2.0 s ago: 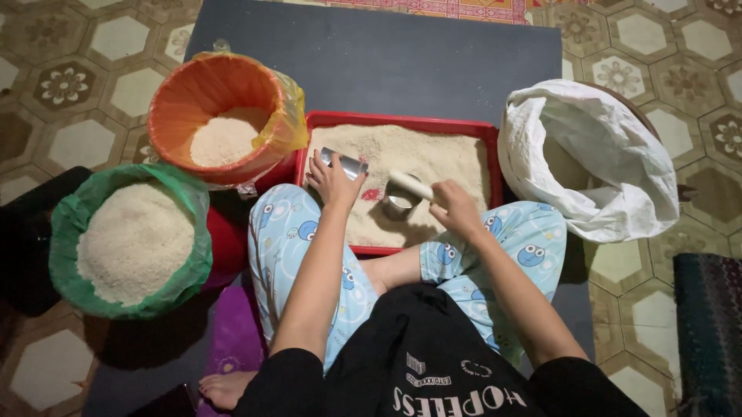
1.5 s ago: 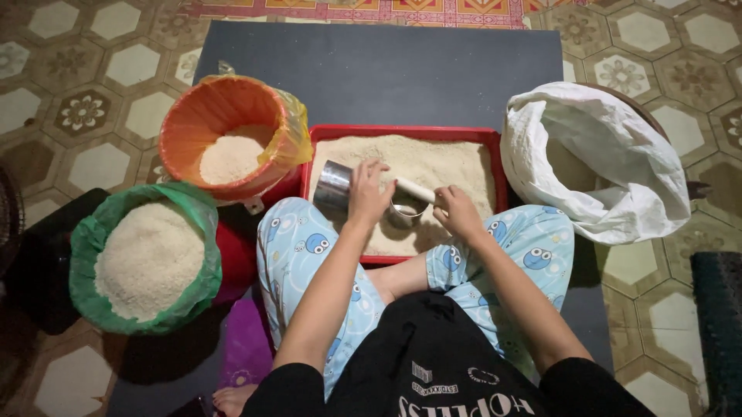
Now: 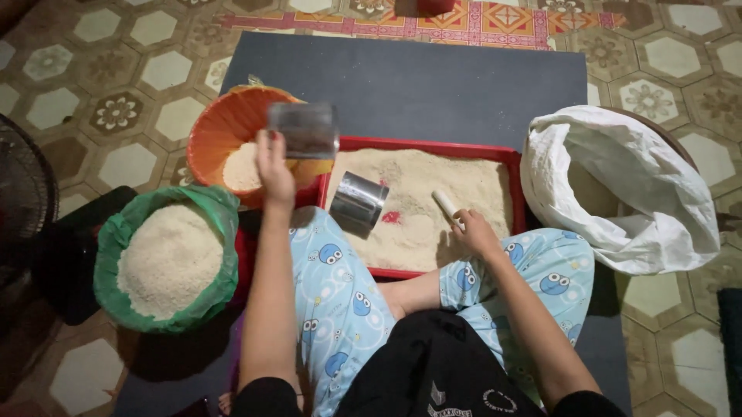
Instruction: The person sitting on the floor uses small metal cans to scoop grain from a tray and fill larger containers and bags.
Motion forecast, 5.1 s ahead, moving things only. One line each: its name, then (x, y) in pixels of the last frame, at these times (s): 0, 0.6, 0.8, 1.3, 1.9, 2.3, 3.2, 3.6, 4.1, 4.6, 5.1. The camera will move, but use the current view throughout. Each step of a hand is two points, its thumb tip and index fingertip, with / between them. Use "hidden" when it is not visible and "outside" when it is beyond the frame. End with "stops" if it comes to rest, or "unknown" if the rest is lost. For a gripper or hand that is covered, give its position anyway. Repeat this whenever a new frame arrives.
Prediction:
wide metal can: (358, 199) (358, 199) (358, 199) (358, 199) (374, 189) (405, 185) (408, 177) (422, 178) (383, 181) (374, 192) (369, 197)
narrower metal can: (304, 130) (296, 122) (399, 176) (437, 234) (451, 209) (450, 210) (429, 213) (430, 216) stops
white leveling stick: (449, 210) (453, 204) (457, 208) (462, 210) (462, 210) (462, 210) (462, 210) (462, 206) (461, 197) (417, 219) (449, 194)
left hand: (285, 123)/(269, 117) (258, 139)/(266, 130) (396, 182)/(382, 163) (433, 227)/(435, 218) (397, 203)/(368, 174) (419, 211)/(401, 172) (423, 206)/(401, 165) (422, 213)/(428, 180) (404, 206)/(383, 175) (398, 188)/(379, 174) (432, 210)/(433, 201)
right hand: (454, 228)/(456, 218) (453, 233)/(452, 229) (456, 235)/(454, 225) (444, 255)/(437, 230) (450, 226)/(453, 226) (452, 219)/(456, 224) (440, 216)/(442, 211) (459, 226)/(468, 213) (465, 215)/(474, 210) (438, 235)/(435, 216) (457, 215)/(464, 201)

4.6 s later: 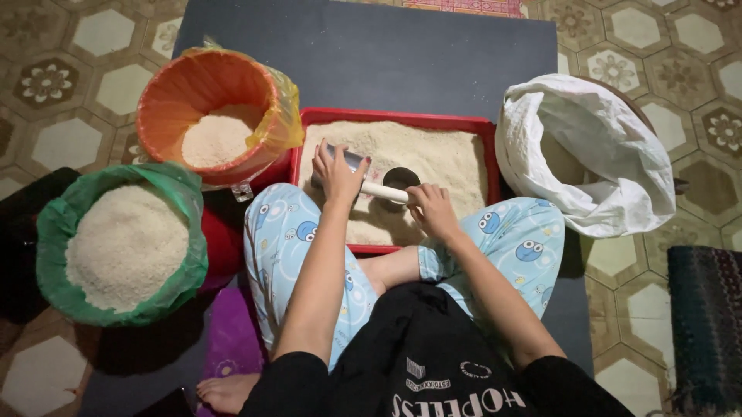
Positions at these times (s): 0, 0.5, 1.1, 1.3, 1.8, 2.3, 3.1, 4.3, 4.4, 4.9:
wide metal can: (342, 167) (337, 172) (337, 172) (337, 172) (337, 172) (337, 172) (337, 172) (376, 153) (368, 159) (358, 159)
narrower metal can: (399, 186) (406, 189) (395, 179) (392, 160) (223, 79) (215, 69) (400, 198) (428, 181) (423, 179) (418, 175)
white leveling stick: (387, 193) (420, 166) (420, 190) (421, 188) (417, 183) (432, 173) (441, 184) stops
left hand: (368, 162)/(347, 148) (403, 183)/(403, 175) (404, 189)/(403, 183) (392, 162)/(390, 157) (181, 89)/(192, 77) (172, 73)/(188, 62) (393, 195)/(398, 188) (393, 179)/(372, 140) (389, 181)/(362, 147) (356, 152)/(323, 159)
right hand: (410, 209)/(406, 190) (428, 188)/(435, 173) (423, 194)/(431, 180) (423, 197)/(429, 185) (420, 207)/(421, 199) (422, 201)/(438, 194) (395, 205)/(395, 194) (427, 191)/(427, 198) (424, 186)/(427, 192) (420, 188)/(419, 188)

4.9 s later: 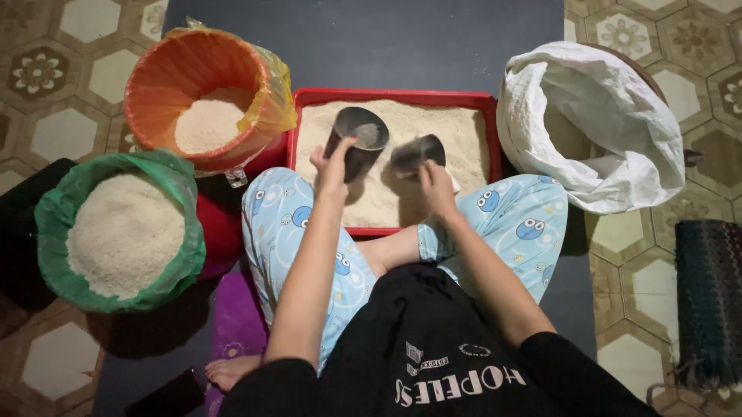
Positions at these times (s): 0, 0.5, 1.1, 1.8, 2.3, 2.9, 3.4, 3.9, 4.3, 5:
wide metal can: (356, 141) (360, 144) (386, 133) (344, 137) (337, 152) (333, 159) stops
narrower metal can: (417, 156) (395, 171) (395, 170) (395, 170) (395, 170) (401, 168) (393, 170) (295, 79) (212, 53) (392, 178)
white leveling stick: (445, 175) (445, 175) (432, 153) (430, 153) (395, 164) (440, 150) (436, 154) (437, 151) stops
left hand: (354, 134)/(321, 143) (378, 160)/(340, 129) (391, 172)/(389, 126) (367, 164)/(345, 129) (363, 163)/(333, 139) (405, 168)/(398, 153) (400, 175)/(400, 173) (265, 75)/(279, 73) (185, 73)/(197, 55) (404, 193)/(405, 185)
right hand: (420, 171)/(419, 171) (397, 196)/(399, 192) (431, 178)/(442, 165) (437, 171)/(445, 166) (412, 184)/(413, 167) (438, 173)/(451, 158) (423, 185)/(430, 176) (422, 186)/(426, 178) (417, 193)/(423, 187) (432, 167)/(435, 158)

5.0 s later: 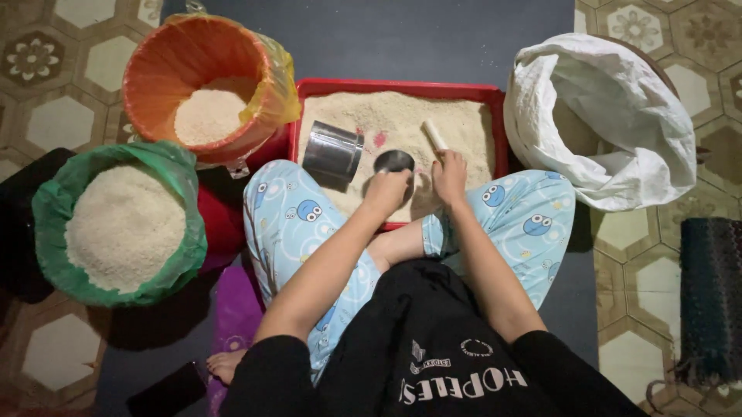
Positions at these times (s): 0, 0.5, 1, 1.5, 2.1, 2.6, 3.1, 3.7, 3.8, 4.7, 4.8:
wide metal can: (332, 151) (339, 148) (336, 143) (358, 142) (375, 141) (354, 124) (391, 129) (361, 111) (348, 113) (336, 147) (331, 148)
narrower metal can: (393, 173) (407, 177) (384, 186) (438, 154) (423, 154) (415, 161) (403, 167) stops
white leveling stick: (437, 141) (444, 152) (444, 152) (444, 152) (444, 152) (444, 152) (440, 141) (439, 147) (439, 148) (437, 144) (419, 155)
left hand: (405, 188)/(407, 180) (362, 171)/(334, 135) (365, 162)/(331, 127) (386, 160)/(353, 129) (399, 159)/(369, 129) (362, 124)/(323, 120) (400, 168)/(387, 123) (386, 144)/(358, 101) (376, 142)/(345, 103) (372, 140)/(356, 125) (377, 141)/(364, 126)
right hand: (435, 162)/(438, 153) (398, 188)/(400, 191) (395, 214)/(393, 203) (427, 168)/(431, 171) (438, 155)/(434, 152) (405, 178)/(407, 176) (436, 156)/(440, 150) (443, 170)/(451, 164) (442, 169)/(452, 164) (453, 164)/(457, 153) (440, 173)/(444, 158)

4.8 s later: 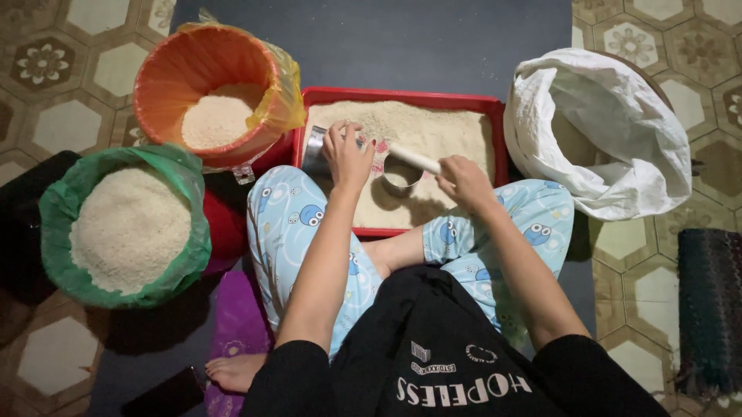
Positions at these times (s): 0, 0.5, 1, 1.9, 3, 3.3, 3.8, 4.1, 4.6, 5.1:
wide metal can: (328, 152) (328, 154) (328, 154) (328, 154) (328, 154) (334, 153) (335, 147) (350, 146) (375, 152) (355, 129)
narrower metal can: (401, 176) (401, 176) (401, 171) (248, 58) (399, 192) (400, 183) (417, 156) (433, 166) (419, 165) (420, 165)
white leveling stick: (416, 160) (401, 165) (438, 156) (435, 149) (443, 162) stops
left hand: (374, 145)/(361, 131) (390, 155)/(386, 140) (407, 192)/(406, 183) (201, 57)/(221, 47) (410, 204)/(413, 190) (343, 156)/(325, 141) (359, 166)/(320, 135) (375, 167)/(337, 130) (395, 171)/(363, 129) (353, 129)/(311, 137)
right hand: (437, 178)/(440, 163) (420, 181)/(418, 163) (445, 176)/(453, 151) (436, 177)/(440, 166) (409, 201)/(409, 180) (410, 200)/(410, 196) (418, 174)/(415, 174) (427, 173)/(432, 180) (429, 166)/(429, 173) (412, 181)/(413, 182)

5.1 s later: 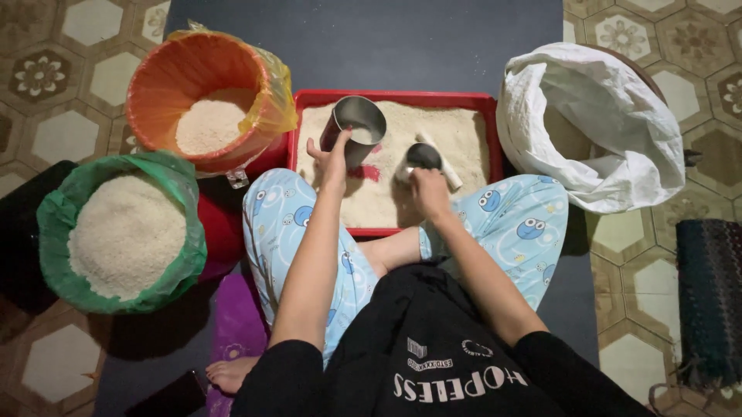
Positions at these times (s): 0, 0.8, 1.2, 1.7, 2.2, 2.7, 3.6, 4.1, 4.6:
wide metal can: (354, 130) (382, 122) (382, 120) (331, 130) (338, 149) (336, 158) stops
narrower metal can: (420, 163) (400, 174) (400, 174) (400, 174) (400, 174) (400, 174) (395, 149) (304, 76) (192, 74)
white leveling stick: (442, 163) (431, 151) (428, 154) (429, 146) (391, 170) (406, 156) (450, 152) (417, 150) (462, 149)
left hand: (351, 129)/(310, 138) (393, 160)/(372, 110) (395, 160)/(369, 110) (364, 148)/(330, 128) (362, 145)/(336, 132) (380, 146)/(372, 136) (400, 159)/(396, 150) (286, 77)/(294, 78) (157, 93)/(174, 81)
right hand: (411, 180)/(413, 181) (440, 166)/(445, 164) (436, 176)/(441, 170) (433, 165)/(441, 158) (404, 188)/(405, 170) (416, 176)/(421, 158) (450, 180)/(457, 161) (430, 155)/(426, 171) (462, 174)/(473, 155)

